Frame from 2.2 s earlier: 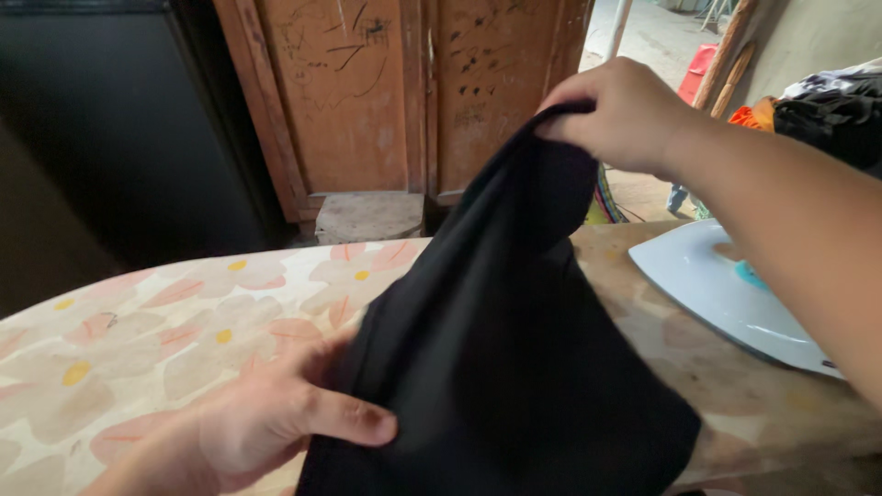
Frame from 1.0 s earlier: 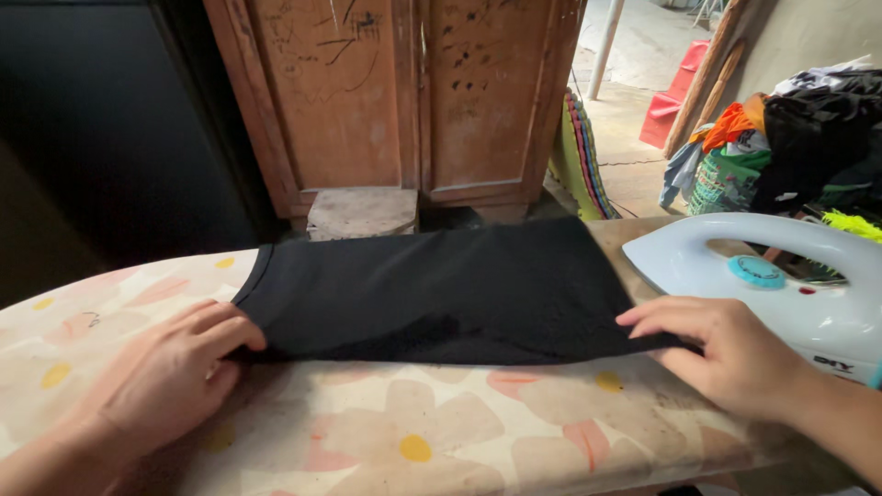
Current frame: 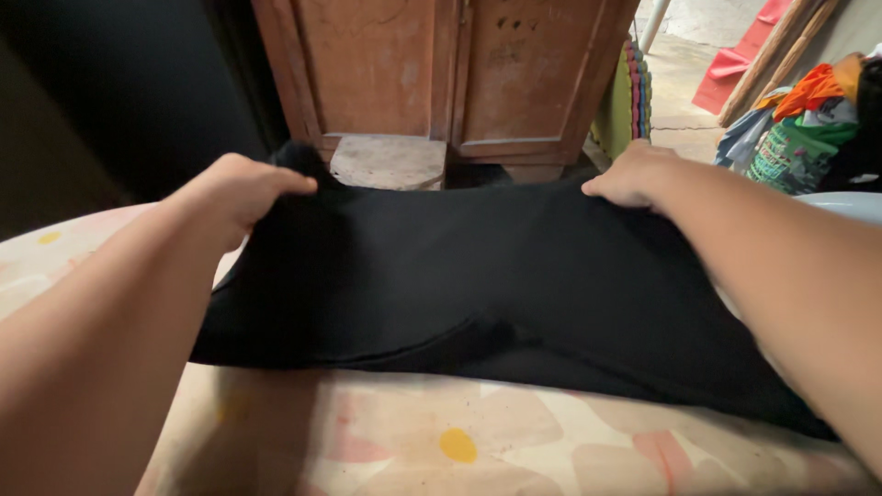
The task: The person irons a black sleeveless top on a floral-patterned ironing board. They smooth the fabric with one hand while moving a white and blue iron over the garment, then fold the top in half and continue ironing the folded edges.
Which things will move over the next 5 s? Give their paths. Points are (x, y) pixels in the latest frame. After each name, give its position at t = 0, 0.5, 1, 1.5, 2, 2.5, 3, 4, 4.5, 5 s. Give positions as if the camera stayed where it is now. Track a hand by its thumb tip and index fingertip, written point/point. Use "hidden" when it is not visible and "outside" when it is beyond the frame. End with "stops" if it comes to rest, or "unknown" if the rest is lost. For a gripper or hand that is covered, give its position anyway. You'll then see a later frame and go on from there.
black sleeveless top: (462, 282) (459, 265) (455, 273) (447, 274) (457, 269) (464, 265) (442, 268) (428, 275) (442, 277) (465, 265)
left hand: (311, 184)/(292, 199) (276, 155)/(243, 123) (288, 165)/(271, 164) (285, 231)/(235, 213) (264, 358)/(284, 319) (199, 328)/(220, 309) (152, 342)/(169, 314) (144, 317)/(119, 295) (308, 304)/(301, 279) (459, 340)/(451, 321)
right hand: (592, 188)/(646, 179) (629, 141)/(630, 110) (598, 184)/(638, 168) (560, 245)/(567, 205) (654, 378)/(626, 332) (734, 364)/(710, 349) (761, 339)/(744, 324) (662, 283)/(675, 281) (647, 297)/(665, 284) (672, 278)/(683, 271)

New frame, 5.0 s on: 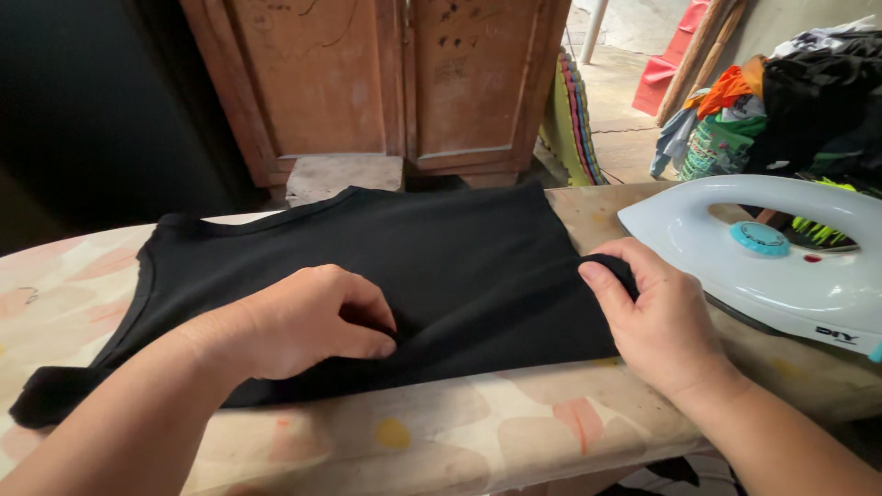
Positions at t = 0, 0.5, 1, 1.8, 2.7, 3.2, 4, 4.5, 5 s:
black sleeveless top: (386, 276) (374, 284) (368, 286) (345, 284) (345, 284) (345, 284) (351, 293) (356, 293) (355, 286)
left hand: (392, 348)/(388, 332) (365, 308)/(332, 261) (339, 327)/(307, 305) (433, 336)/(423, 294) (452, 337)/(453, 277) (289, 354)/(292, 292) (60, 409)/(38, 379) (55, 384)/(29, 355) (76, 358)/(73, 327)
right hand: (586, 270)/(597, 263) (564, 256)/(582, 244) (572, 269)/(590, 262) (502, 339)/(500, 292) (485, 302)/(481, 256) (458, 359)/(455, 277) (526, 296)/(528, 264) (547, 267)/(548, 267) (543, 255)/(541, 252)

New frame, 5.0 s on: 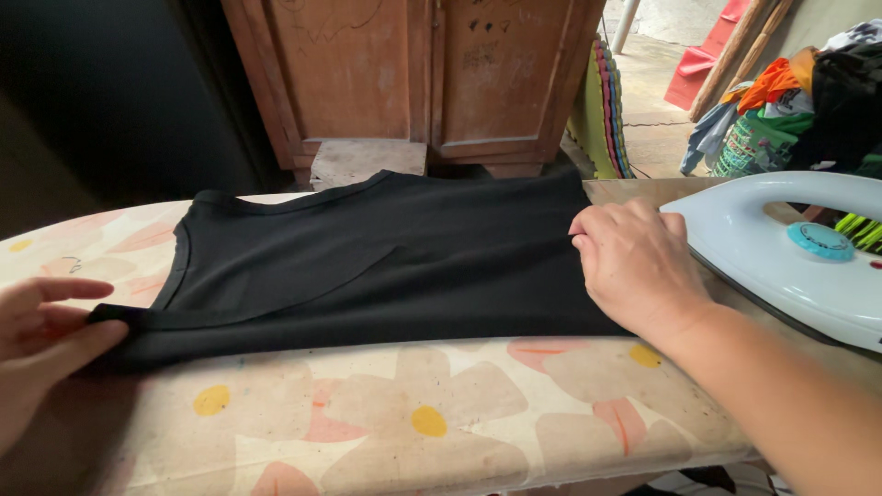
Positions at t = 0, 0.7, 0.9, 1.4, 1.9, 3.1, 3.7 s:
white and blue iron: (799, 258) (799, 258) (799, 258) (799, 258) (799, 258) (799, 258) (724, 212)
left hand: (111, 326)/(108, 295) (311, 355)/(296, 277) (419, 419)/(403, 293) (491, 312)/(505, 262) (423, 267)/(409, 241) (501, 327)/(455, 239) (441, 314)/(421, 236)
right hand: (578, 242)/(576, 240) (494, 287)/(483, 247) (458, 355)/(439, 287) (500, 310)/(497, 258) (567, 252)/(564, 234) (737, 216)/(756, 156) (733, 167)/(720, 143)

